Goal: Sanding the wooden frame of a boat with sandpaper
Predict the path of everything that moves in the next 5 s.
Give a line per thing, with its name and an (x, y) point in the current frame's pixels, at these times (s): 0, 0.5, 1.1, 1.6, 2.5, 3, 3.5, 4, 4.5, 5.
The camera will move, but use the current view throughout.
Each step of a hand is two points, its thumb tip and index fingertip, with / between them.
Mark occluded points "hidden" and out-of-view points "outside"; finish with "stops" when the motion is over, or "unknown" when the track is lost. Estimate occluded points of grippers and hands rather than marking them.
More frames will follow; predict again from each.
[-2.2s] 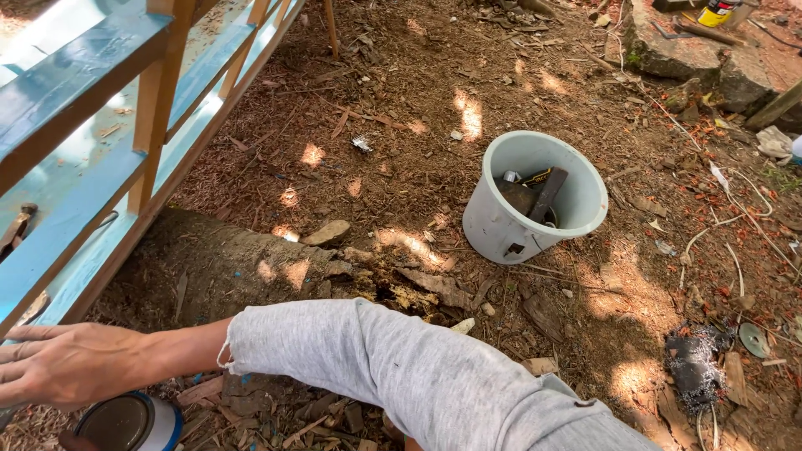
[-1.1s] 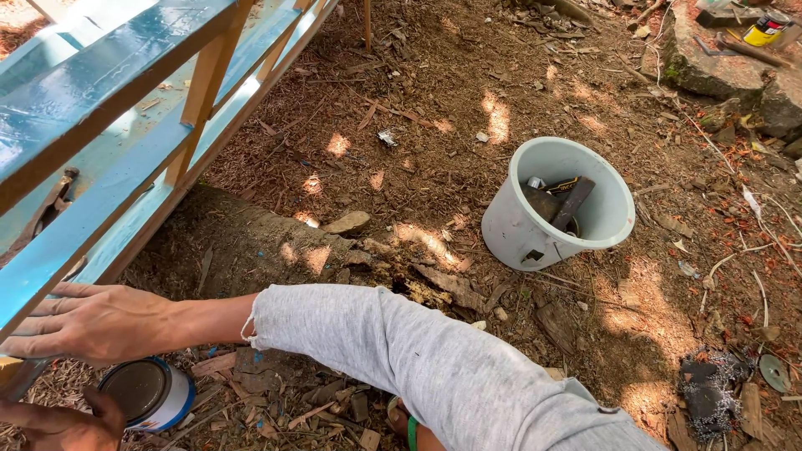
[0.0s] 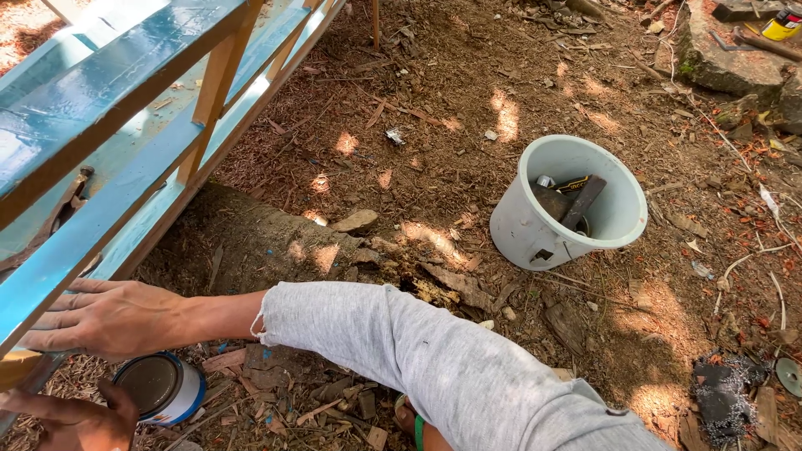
folded blue-grey sandpaper: hidden hidden hidden hidden (146, 240) (151, 236) (133, 256) (139, 251) (156, 234) (154, 228)
left hand: (91, 379)/(10, 391) (92, 378)/(12, 393) (92, 376)/(12, 393) (91, 378)/(17, 386) (93, 384)/(24, 381) (94, 386)/(25, 386) (89, 382)/(31, 379) (86, 387)/(29, 382) (83, 383)/(30, 378) (88, 388)/(23, 384)
right hand: (69, 342)/(23, 340) (71, 341)/(21, 340) (71, 338)/(21, 338) (67, 343)/(20, 340) (128, 239)/(148, 241) (161, 226)/(144, 239) (135, 243)/(126, 262) (149, 240)/(128, 255) (159, 225)/(153, 237) (161, 215)/(164, 229)

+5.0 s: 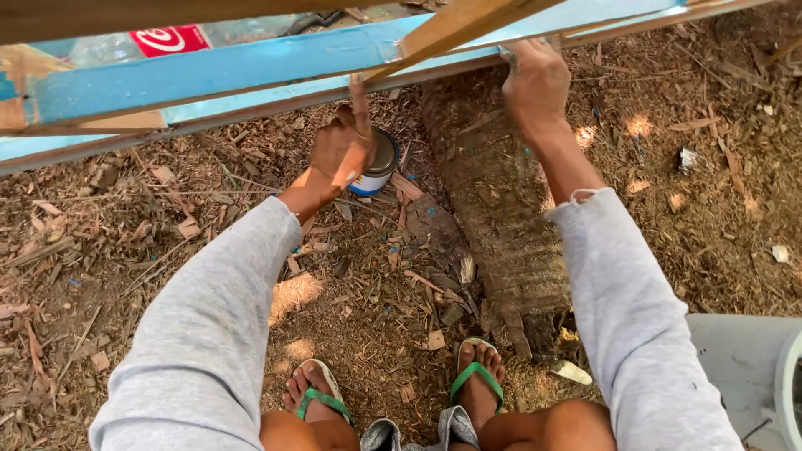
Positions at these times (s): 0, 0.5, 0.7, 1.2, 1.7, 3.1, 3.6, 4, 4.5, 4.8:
folded blue-grey sandpaper: (508, 54) (500, 57) (420, 77) (431, 72) (446, 72) (545, 68) (605, 108) (593, 102) (533, 56) (540, 53)
left hand: (365, 122)/(357, 83) (371, 118)/(359, 83) (382, 131)/(357, 81) (383, 126)/(361, 82) (374, 123)/(361, 84) (431, 166)/(428, 144) (483, 99)/(496, 52) (530, 100)/(550, 32) (490, 92)/(509, 46) (502, 110)/(516, 46)
right hand: (524, 48)/(511, 61) (504, 48)/(496, 54) (449, 80)/(415, 79) (455, 73)/(425, 72) (471, 74)/(442, 72) (549, 59)/(546, 51) (613, 97)/(603, 92) (589, 96)/(584, 99) (548, 50)/(544, 51) (534, 50)/(548, 41)

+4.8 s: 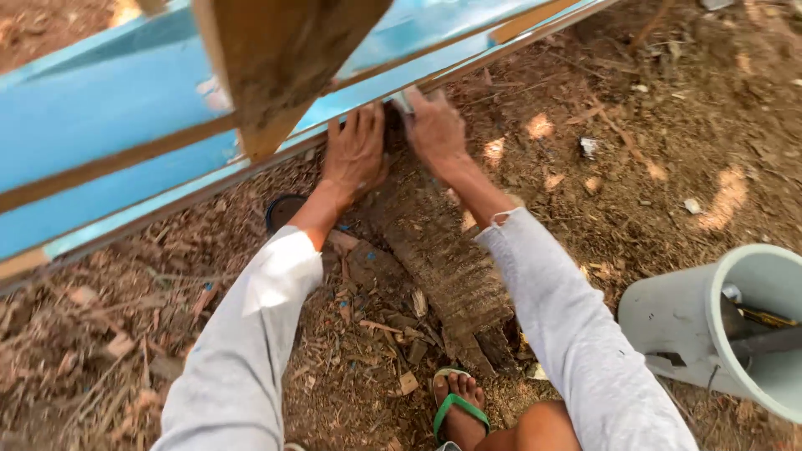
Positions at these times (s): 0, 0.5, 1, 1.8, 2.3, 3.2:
left hand: (388, 155)/(378, 101) (381, 156)/(377, 104) (379, 155)/(375, 101) (379, 136)/(376, 103) (380, 163)/(376, 104) (379, 146)/(386, 101)
right hand: (393, 101)/(406, 89) (386, 99)/(403, 91) (394, 94)/(404, 92) (409, 101)/(401, 84) (418, 111)/(403, 89) (415, 114)/(401, 87)

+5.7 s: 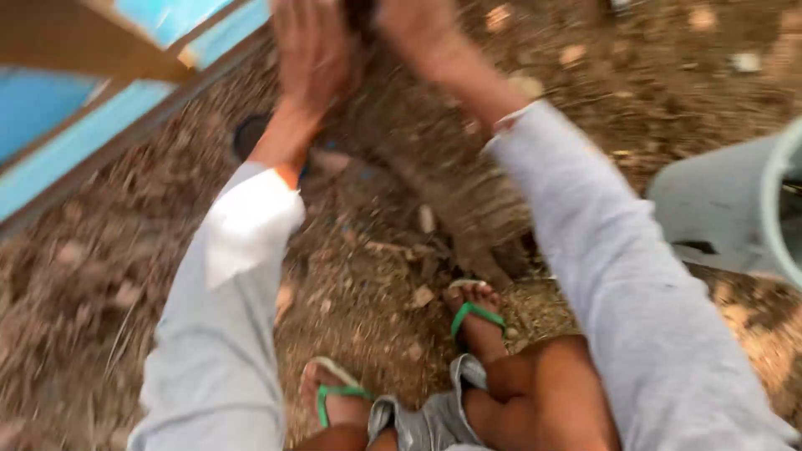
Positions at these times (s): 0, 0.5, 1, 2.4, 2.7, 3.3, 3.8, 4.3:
left hand: (368, 27)/outside (345, 32)/outside (340, 35)/outside (326, 23)/outside (314, 32)/outside (337, 29)/outside (337, 24)/outside (342, 41)/outside
right hand: (373, 6)/(362, 10) outside/(379, 19) unknown

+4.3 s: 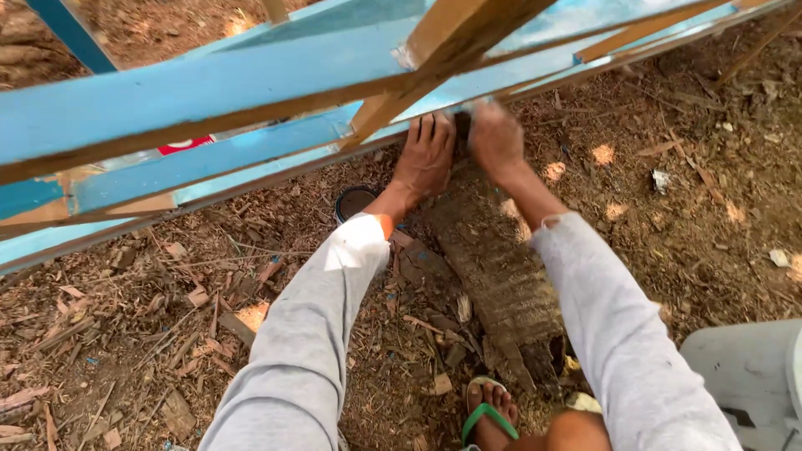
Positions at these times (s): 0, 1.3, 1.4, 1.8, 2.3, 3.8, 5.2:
folded blue-grey sandpaper: (471, 109) (473, 104) (466, 108) (489, 101) (467, 105) (479, 102) (465, 116)
left hand: (447, 159)/(449, 115) (450, 144)/(444, 120) (450, 144)/(444, 120) (446, 138)/(442, 110) (422, 162)/(420, 126) (418, 160)/(430, 132) (412, 161)/(426, 135)
right hand: (474, 122)/(474, 115) (478, 116)/(475, 122) (475, 117)/(470, 129) (487, 116)/(482, 106) (481, 123)/(463, 113) (497, 114)/(487, 85) (463, 114)/(465, 112)

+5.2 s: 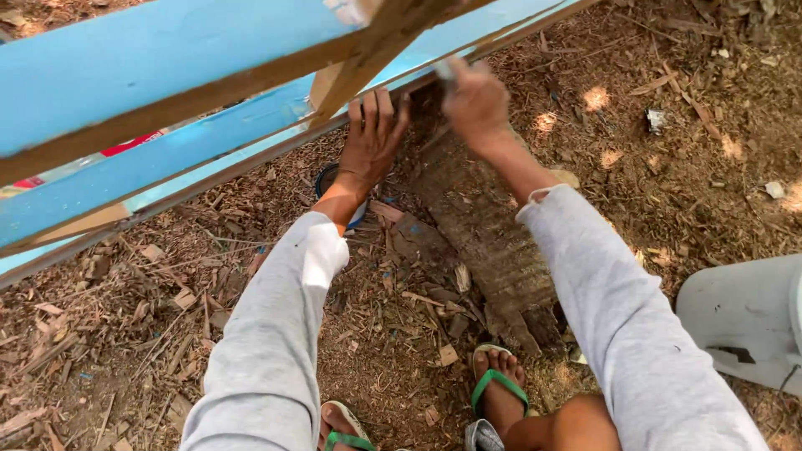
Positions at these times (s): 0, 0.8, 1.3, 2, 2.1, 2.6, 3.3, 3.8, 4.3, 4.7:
folded blue-grey sandpaper: (445, 70) (442, 66) (414, 86) (407, 88) (432, 79) (466, 62) (449, 77) (463, 70) (455, 65) (432, 69)
left hand: (392, 128)/(404, 96) (387, 139)/(388, 96) (405, 124)/(403, 99) (403, 125)/(404, 104) (401, 131)/(412, 93) (398, 132)/(409, 96) (398, 134)/(408, 100) (394, 136)/(406, 107) (402, 134)/(410, 99) (399, 135)/(414, 97)
right hand: (443, 69)/(445, 66) (460, 81)/(442, 66) (430, 95)/(420, 70) (422, 107)/(419, 69) (426, 87)/(434, 60) (470, 78)/(467, 58) (459, 90)/(448, 66) (461, 73)/(463, 63) (458, 74)/(455, 62) (444, 84)/(431, 60)

